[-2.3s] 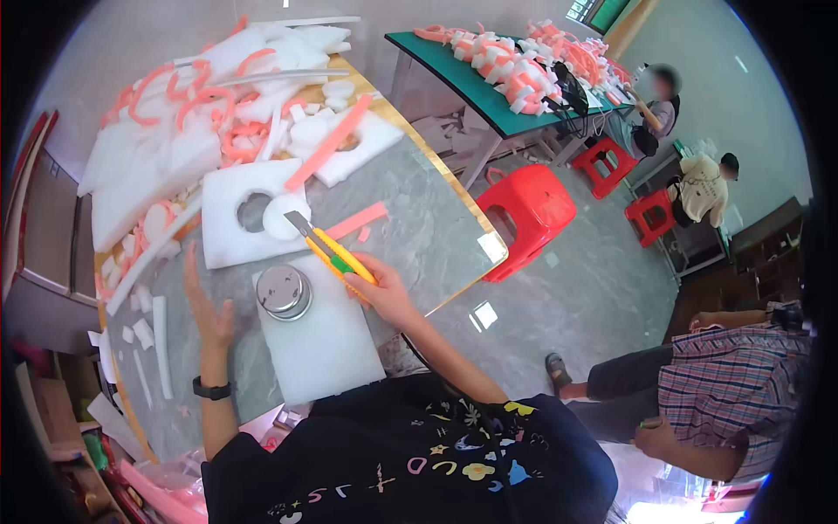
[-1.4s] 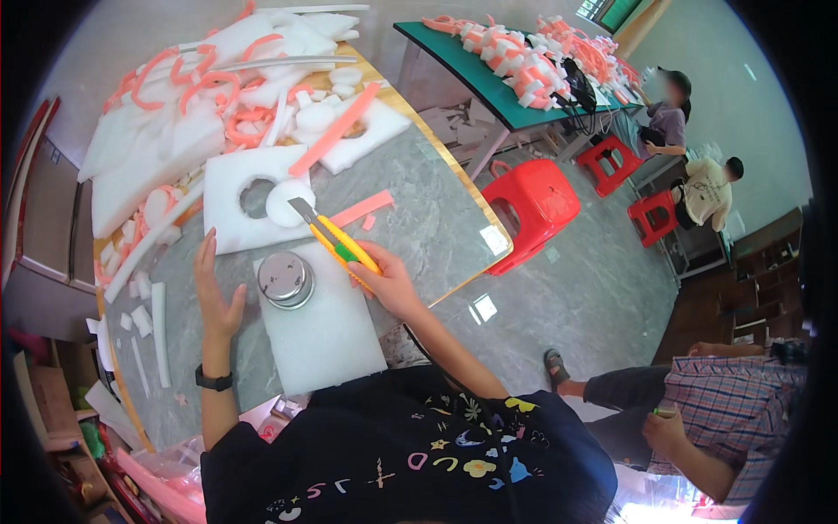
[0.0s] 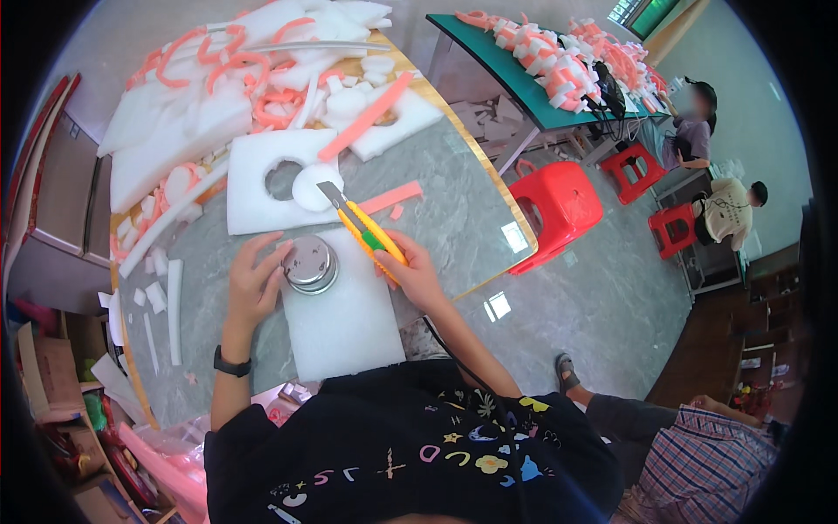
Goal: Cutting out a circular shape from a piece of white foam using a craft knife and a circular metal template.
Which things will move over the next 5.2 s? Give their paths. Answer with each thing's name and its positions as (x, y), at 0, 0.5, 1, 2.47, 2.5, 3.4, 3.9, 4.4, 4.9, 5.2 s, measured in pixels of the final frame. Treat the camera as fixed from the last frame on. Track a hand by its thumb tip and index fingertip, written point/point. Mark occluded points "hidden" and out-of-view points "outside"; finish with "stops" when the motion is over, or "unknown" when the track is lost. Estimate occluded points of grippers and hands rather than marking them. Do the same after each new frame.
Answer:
yellow craft knife: hidden (366, 228) (389, 226) (378, 267) (376, 267) (364, 283) (367, 277) (365, 280) (362, 282) (359, 285)
left hand: (283, 275)/(285, 242) (291, 284)/(296, 256) (298, 278)/(300, 254) (319, 277)/(325, 249) stops

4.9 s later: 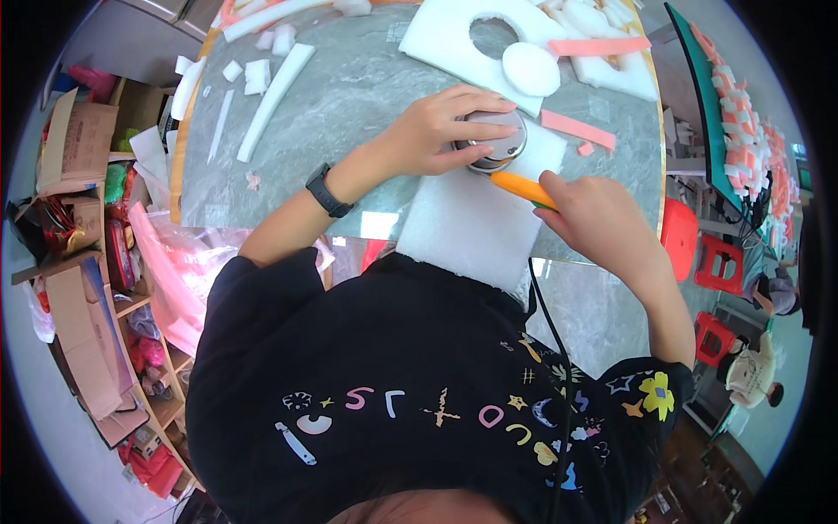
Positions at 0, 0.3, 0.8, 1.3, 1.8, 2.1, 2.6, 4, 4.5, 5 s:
yellow craft knife: (525, 189) (519, 189) (530, 184) (539, 180) (544, 177) (557, 172) (567, 176) (524, 190) (533, 181) (547, 173)
right hand: (543, 214)/(558, 197) (536, 214)/(550, 199) (550, 209)/(562, 189) (563, 204)/(573, 183) (574, 192)/(578, 173) (587, 183)/(585, 166) (605, 187)/(608, 171) (547, 215)/(562, 204) (566, 197)/(568, 185) (586, 180)/(584, 169)

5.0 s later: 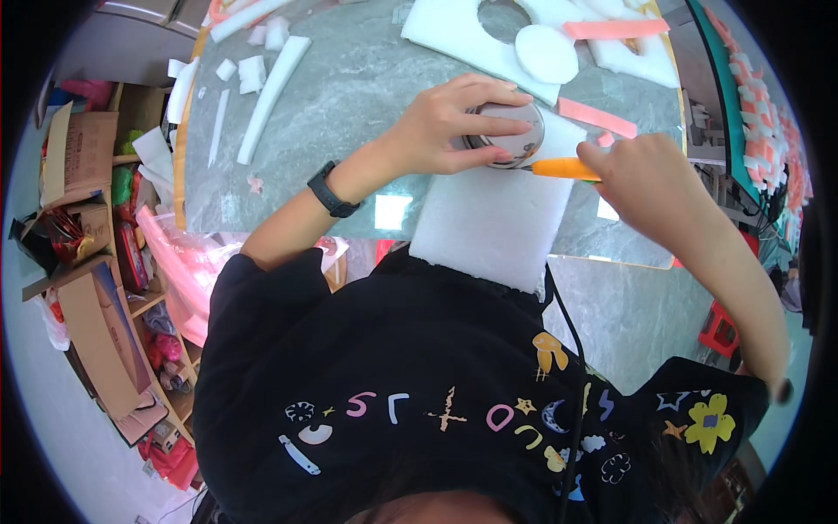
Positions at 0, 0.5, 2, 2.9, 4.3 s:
yellow craft knife: (566, 168) (581, 158) (586, 163) (580, 146) (579, 145)
left hand: (500, 155)/(526, 135) (502, 155)/(525, 132) (506, 155)/(530, 132) (500, 157)/(524, 131) (485, 146)/(514, 121)
right hand: (606, 176)/(604, 164) (621, 162)/(615, 147) (629, 174)/(612, 146) (621, 146)/(607, 125) (615, 147)/(609, 135)

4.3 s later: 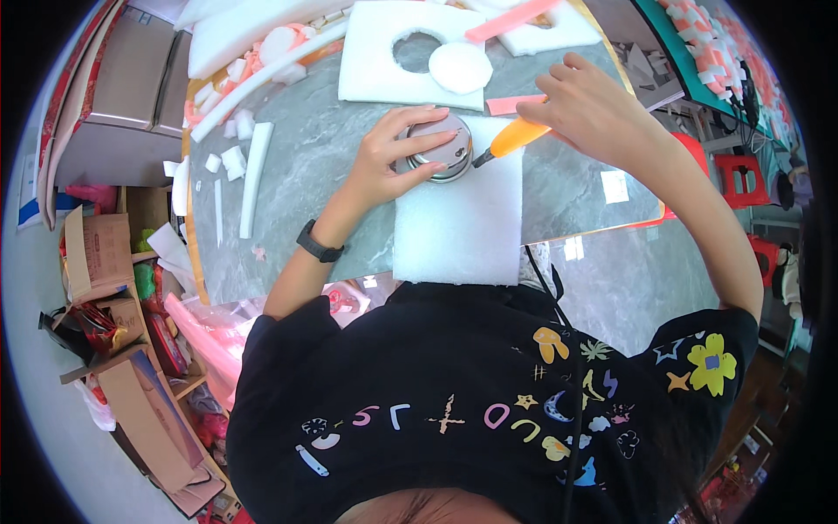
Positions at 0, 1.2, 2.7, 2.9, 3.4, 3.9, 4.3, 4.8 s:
yellow craft knife: (517, 135) (511, 133) (463, 199) (451, 203) (443, 200) (472, 202) (507, 173) (527, 149)
left hand: (436, 169)/(451, 138) (440, 167)/(454, 139) (474, 121)/(453, 118) (473, 120)/(446, 116) (471, 117)/(461, 112) (466, 116)/(444, 114) (470, 121)/(444, 118) (468, 118)/(467, 107)
right hand: (551, 122)/(539, 113) (545, 126)/(526, 113) (471, 229)/(497, 228) (457, 232)/(485, 234) (453, 227)/(476, 229) (494, 225)/(514, 218) (541, 176)/(548, 160) (567, 141)/(562, 125)

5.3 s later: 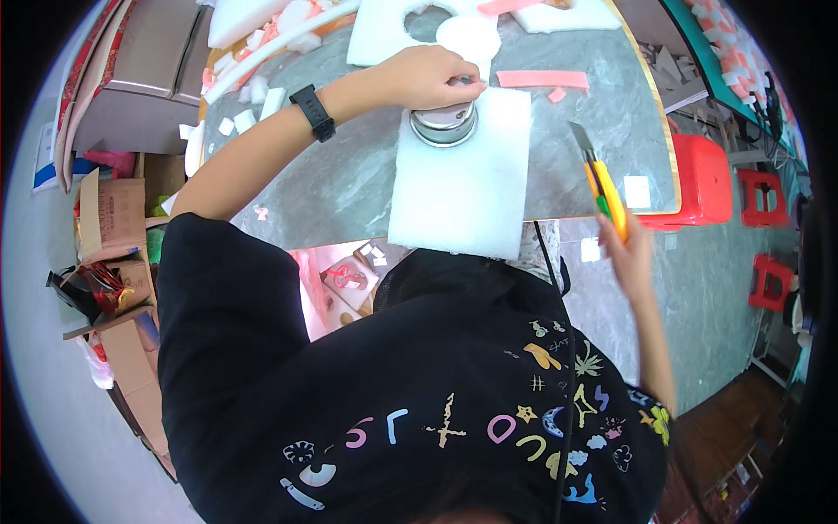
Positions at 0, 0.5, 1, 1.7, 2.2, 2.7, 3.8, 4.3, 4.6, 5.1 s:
yellow craft knife: (602, 187) (574, 216) (589, 163) (618, 89) (505, 199) (462, 189) (455, 182) (482, 176) (492, 162) (506, 140)
rectangular white foam sheet: (462, 169) (472, 167) (463, 170) (469, 144) (447, 148) stops
round metal tin template: (443, 114) (445, 116) (403, 140) (410, 141) (408, 149) stops
left hand: (478, 90)/(468, 87) (467, 85)/(446, 87) (413, 88)/(391, 110) (442, 98)/(457, 87) (462, 110)/(462, 113) (463, 111)/(448, 117) (463, 108)/(448, 117) (461, 114)/(451, 119) (460, 112)/(443, 123) (457, 110)/(448, 114)
right hand: (599, 218)/(602, 212) (567, 229)/(541, 227) (585, 191)/(569, 188) (610, 117)/(608, 116) (535, 226)/(507, 177) (492, 217)/(459, 171) (489, 202)/(466, 165) (524, 191)/(491, 159) (550, 151)/(497, 137) (562, 117)/(502, 121)

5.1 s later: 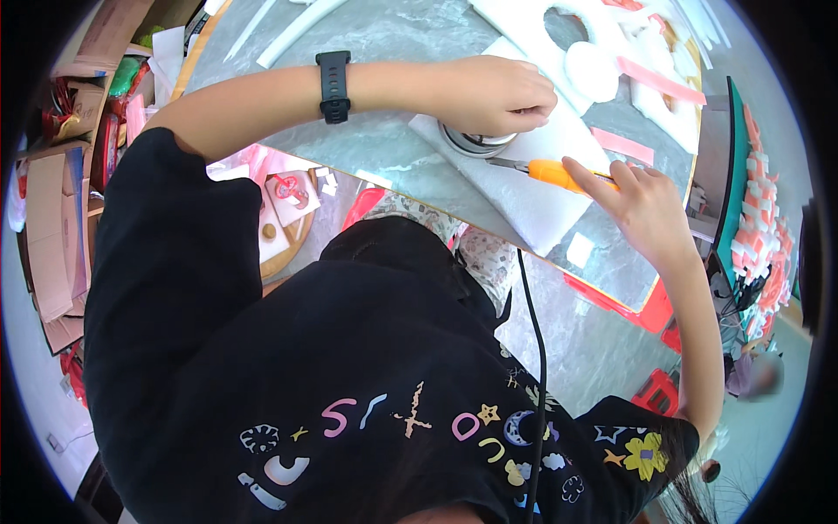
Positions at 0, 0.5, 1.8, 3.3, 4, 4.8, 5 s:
yellow craft knife: (558, 174) (554, 169) (560, 188) (550, 179) (546, 173) (583, 212) (584, 208)
left hand: (543, 122)/(527, 116) (541, 116)/(529, 111) (537, 115)/(537, 115) (525, 109)/(523, 115) (527, 104)/(524, 109) (515, 57)/(524, 62) (456, 33)/(474, 26)
right hand: (614, 191)/(570, 158) (615, 185)/(568, 151) (616, 212)/(575, 172) (608, 196)/(562, 162) (589, 200)/(558, 160) (564, 249)/(581, 201) (566, 246)/(584, 201)

